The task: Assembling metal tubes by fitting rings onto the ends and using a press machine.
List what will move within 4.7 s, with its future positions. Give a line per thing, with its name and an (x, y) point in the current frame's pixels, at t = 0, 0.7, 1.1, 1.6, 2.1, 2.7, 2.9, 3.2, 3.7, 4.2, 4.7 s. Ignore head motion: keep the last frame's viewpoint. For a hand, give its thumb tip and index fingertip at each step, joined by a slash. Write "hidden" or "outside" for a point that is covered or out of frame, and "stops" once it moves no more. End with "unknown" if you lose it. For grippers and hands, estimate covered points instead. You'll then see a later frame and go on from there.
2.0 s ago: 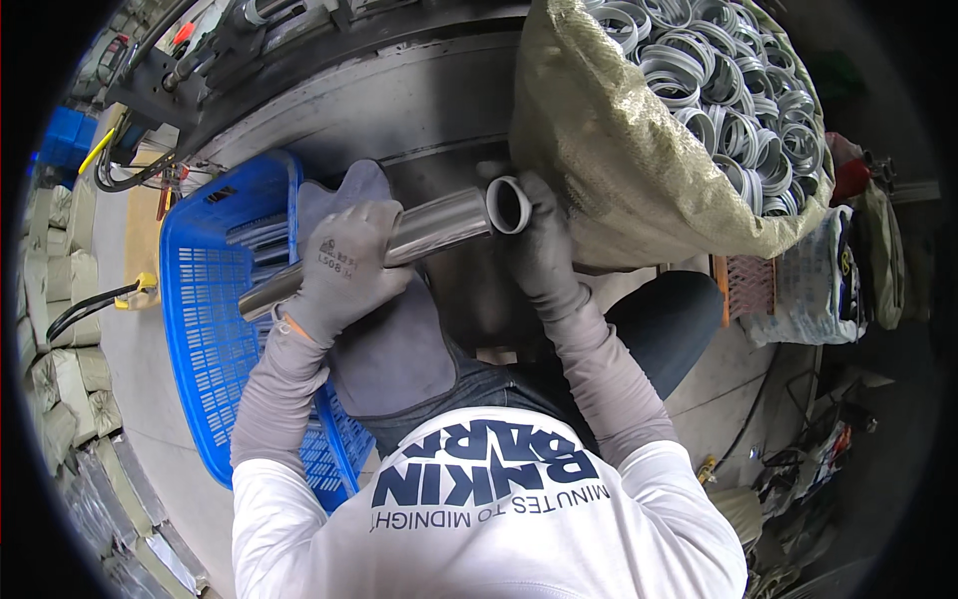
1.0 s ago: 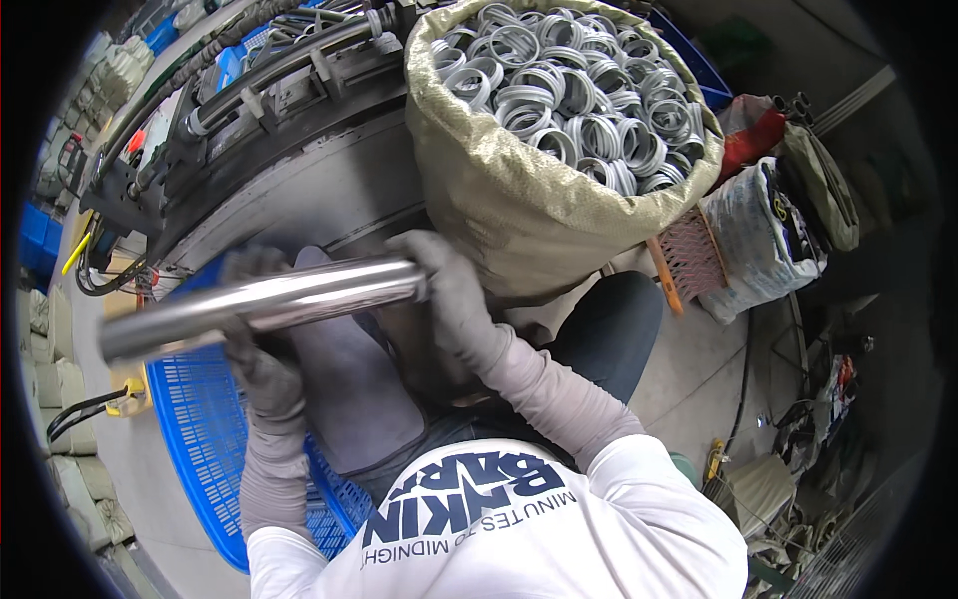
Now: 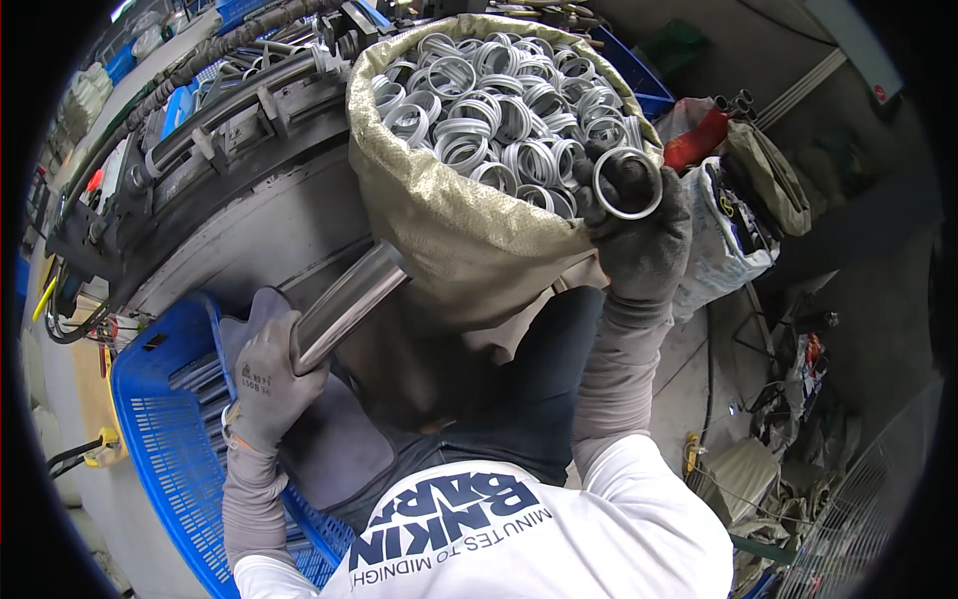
shiny steel tube: (322, 326) (303, 367) (300, 369) (296, 376) (294, 364) (281, 361) (281, 356) (282, 361) (285, 375) (291, 369) (299, 371)
gray threaded ring: (627, 183) (393, 299) (391, 302) (384, 311) (386, 296) (353, 294) (353, 291) (365, 296) (398, 263) (374, 306) (386, 314)
left hand: (316, 361)/(300, 318) (307, 384)/(295, 357) (303, 386)/(295, 357) (303, 389)/(294, 361) (299, 390)/(292, 356) (291, 394)/(280, 368) (290, 394)/(281, 365) (293, 400)/(288, 364) (293, 406)/(291, 365) (298, 400)/(294, 361) (301, 388)/(294, 359)
right hand: (672, 178)/(632, 152) (385, 280)/(375, 282) (380, 286)/(379, 286) (377, 296)/(375, 293) (390, 272)/(362, 272) (414, 251)/(355, 262) (394, 277)/(352, 254) (364, 347)/(343, 251) (393, 288)/(391, 217) (370, 314)/(355, 276) (378, 294)/(358, 287)

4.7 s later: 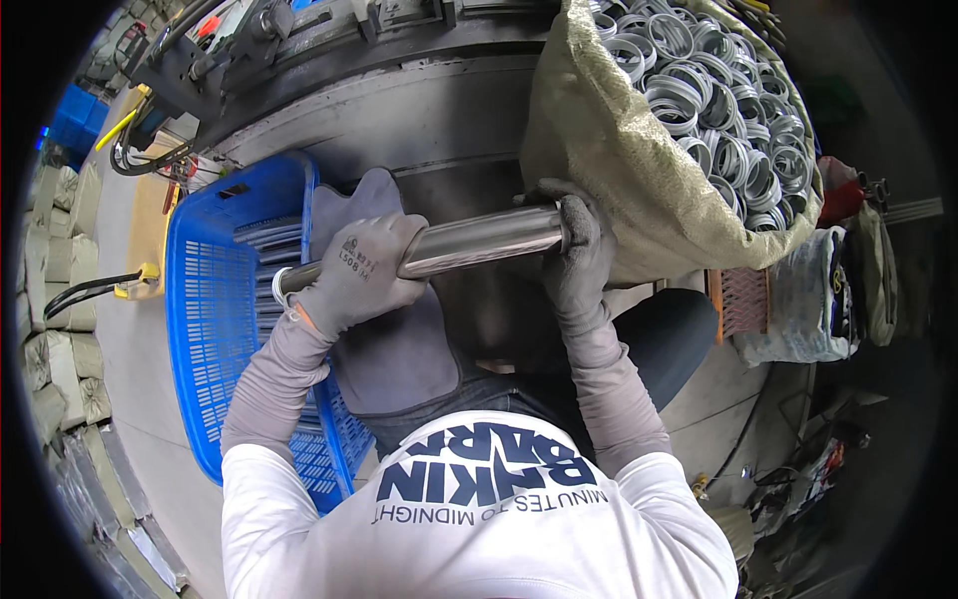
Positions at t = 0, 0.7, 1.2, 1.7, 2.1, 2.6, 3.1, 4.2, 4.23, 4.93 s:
shiny steel tube: (422, 252) (411, 256) (401, 194) (393, 183) outside outside hidden hidden hidden hidden
shiny steel tube: hidden hidden hidden hidden hidden hidden hidden (294, 351) (308, 340) (375, 294)
gray threaded ring: (281, 286) (280, 290) (242, 202) (244, 183) (240, 26) (286, 4) hidden hidden hidden (287, 14)
gray threaded ring: (564, 226) (562, 227) (560, 204) (558, 200) outside outside hidden hidden hidden hidden
gray threaded ring: hidden hidden hidden hidden hidden hidden hidden (410, 213) (417, 215) (511, 253)
left hand: (417, 271)/(422, 236) (404, 291)/(410, 236) (393, 223)/(418, 164) (373, 203)/(395, 142) outside outside (265, 318)/(253, 305) (317, 334)/(315, 324) (324, 328)/(321, 317) (445, 296)/(440, 239)
right hand: (569, 201)/(540, 185) (549, 215)/(543, 199) (551, 194)/(554, 173) (565, 184)/(558, 154) (535, 240)/(533, 223) (538, 248)/(534, 229) (685, 129)/(670, 90) (431, 180)/(391, 191) (437, 182)/(396, 194) (517, 230)/(491, 236)

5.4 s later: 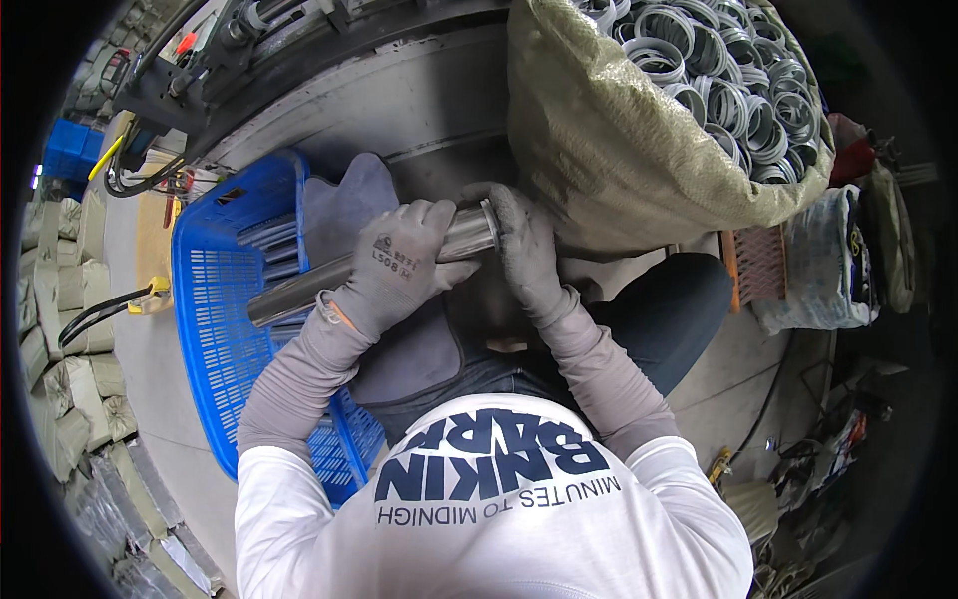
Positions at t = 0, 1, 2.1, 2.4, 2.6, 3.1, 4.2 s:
shiny steel tube: (374, 265) (357, 258) (386, 273) (377, 275) (387, 221) (253, 150) (418, 233)
gray threaded ring: (493, 225) (519, 189) (471, 231) (465, 245) (515, 224) (259, 294) (259, 308)
left hand: (464, 271)/(450, 212) (442, 274)/(431, 209) (446, 278)/(428, 230) (438, 289)/(422, 243) (433, 348)/(421, 285) (257, 185)/(238, 130) (400, 266)/(392, 205)
right hand: (496, 197)/(470, 198) (486, 248)/(481, 157) (471, 208)/(455, 205) (464, 215)/(447, 217) (499, 219)/(493, 194) (721, 82)/(747, 33) (570, 211)/(554, 160)

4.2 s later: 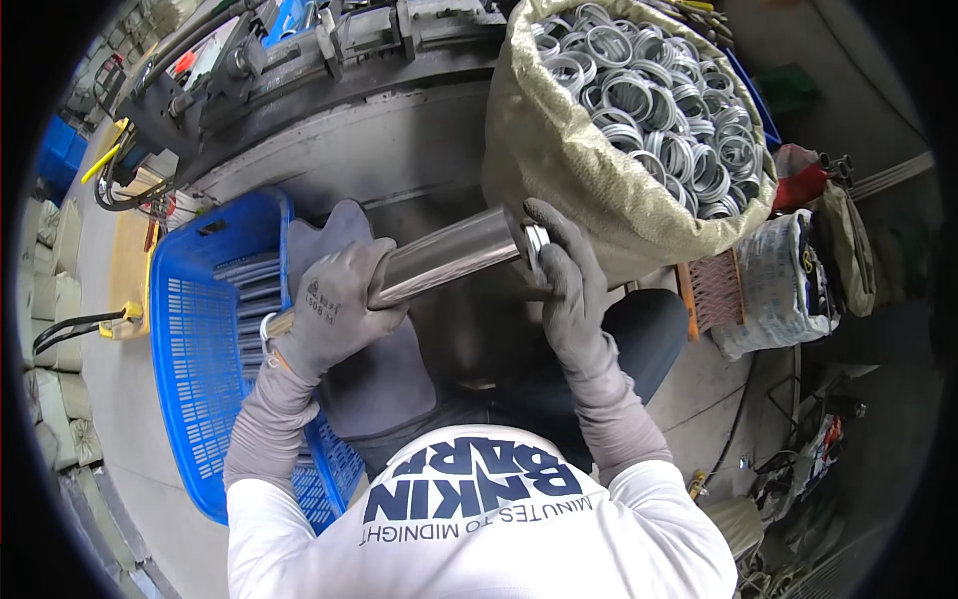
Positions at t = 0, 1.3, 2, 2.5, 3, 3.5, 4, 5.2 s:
shiny steel tube: (397, 277) (317, 185) outside (366, 6) stops
shiny steel tube: hidden hidden hidden hidden (262, 375) (270, 372) (253, 270) (284, 241)
gray threaded ring: (269, 331) (198, 262) (237, 43) hidden hidden hidden hidden hidden
gray threaded ring: (536, 249) (450, 144) outside outside stops
gray threaded ring: hidden hidden (683, 129) (516, 243) (398, 330) (375, 260) hidden (407, 227)
left hand: (398, 299)/(394, 245) (318, 217)/(318, 157) outside (266, 156)/(271, 131) (285, 383)/(284, 372) (283, 367)/(282, 361) (260, 261)/(243, 235) (298, 247)/(280, 200)
right hand: (545, 249)/(532, 209) (658, 198)/(688, 141) (710, 132)/(706, 108) (729, 205)/(727, 176) (383, 330)/(390, 323) (394, 271)/(389, 266) (450, 282)/(448, 267) (411, 217)/(406, 211)

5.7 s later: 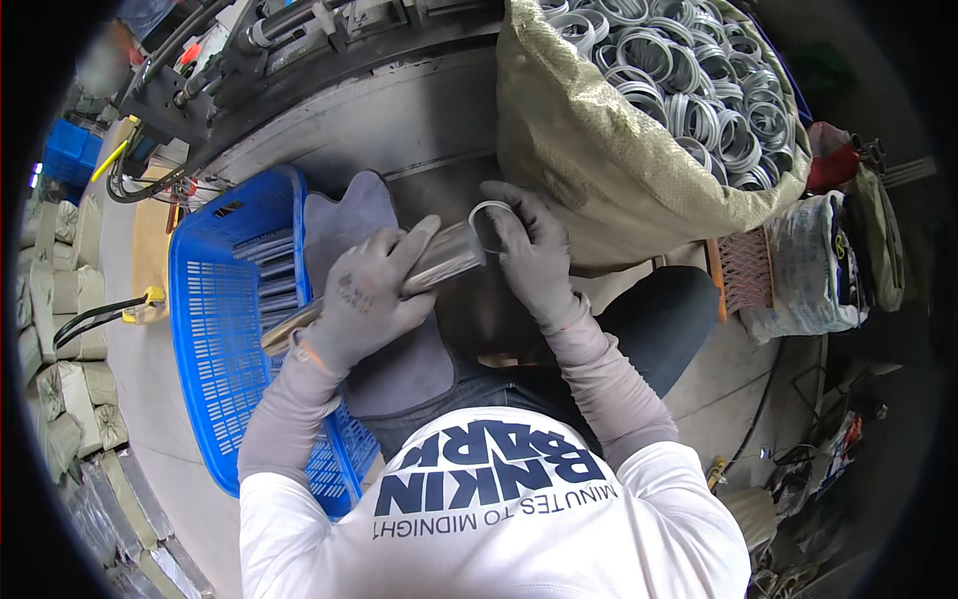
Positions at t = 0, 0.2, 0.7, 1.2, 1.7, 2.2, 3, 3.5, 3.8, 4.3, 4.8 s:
shiny steel tube: (374, 288) (380, 288) (386, 282) (398, 237) (258, 128) (382, 223) (435, 266) (416, 257) (337, 37) outside hidden
gray threaded ring: (493, 226) (488, 232) (515, 240) (531, 231) (316, 288) (304, 296) (285, 308) (273, 291) (211, 117) (247, 22) hidden
gray threaded ring: hidden hidden hidden hidden hidden (643, 44) (596, 225) (582, 231) outside outside hidden
left hand: (424, 295)/(431, 222) (432, 285)/(432, 221) (453, 284)/(459, 226) (472, 323)/(466, 265) (316, 180)/(295, 126) (406, 249)/(387, 173) (435, 288)/(440, 237) (422, 276)/(425, 236) (340, 44)/(341, 13) outside (255, 192)/(244, 169)
right hand: (496, 213)/(489, 192) (500, 218)/(485, 203) (508, 211)/(485, 213) (539, 189)/(523, 196) (650, 29)/outside (674, 72)/(661, 9) (615, 203)/(570, 191) (574, 204)/(542, 195) (657, 242)/(660, 153) (736, 213)/(734, 177) (631, 77)/(588, 39)

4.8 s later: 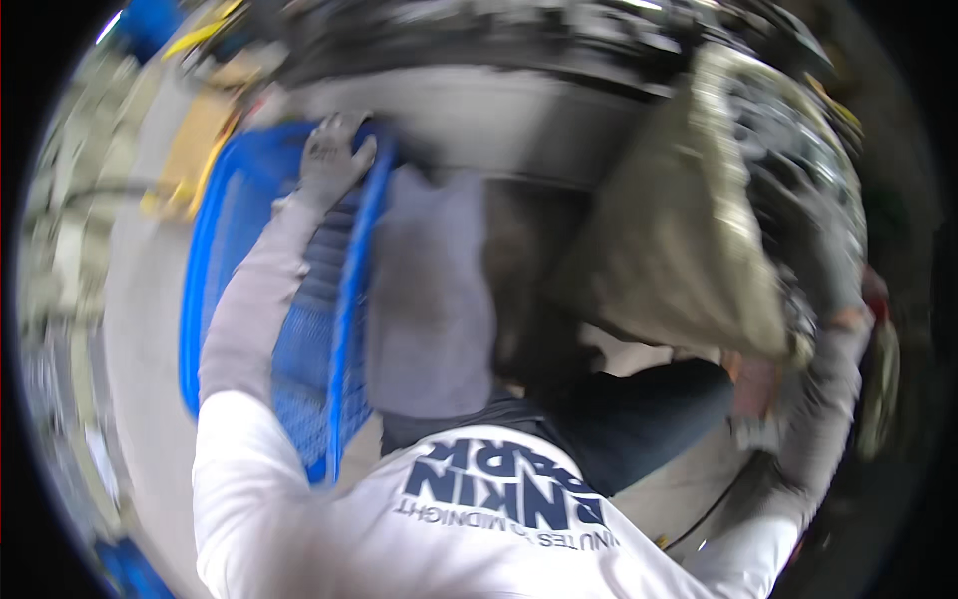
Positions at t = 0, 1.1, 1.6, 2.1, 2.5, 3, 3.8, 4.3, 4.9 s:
shiny steel tube: hidden (334, 302) (349, 250) (513, 274) (517, 283) (527, 297) (507, 295) (511, 294) (471, 134)
gray threaded ring: hidden hidden hidden (831, 312) (691, 317) (655, 299) (629, 318) (633, 291) (591, 330)
left hand: (369, 144)/(366, 116) (346, 269)/(341, 268) (379, 263)/(379, 203) (520, 294)/(548, 239) (525, 303)/(557, 249) (531, 313)/(568, 267) (528, 316)/(562, 271) (530, 315)/(566, 266) (434, 155)/(475, 92)
right hand: (767, 224)/(752, 177) (754, 186)/(735, 153) (816, 238)/(823, 183) (846, 314)/(861, 278) (690, 315)/(684, 276) (671, 287)/(663, 270) (647, 294)/(622, 281) (630, 273)/(620, 267) (742, 312)/(775, 278)

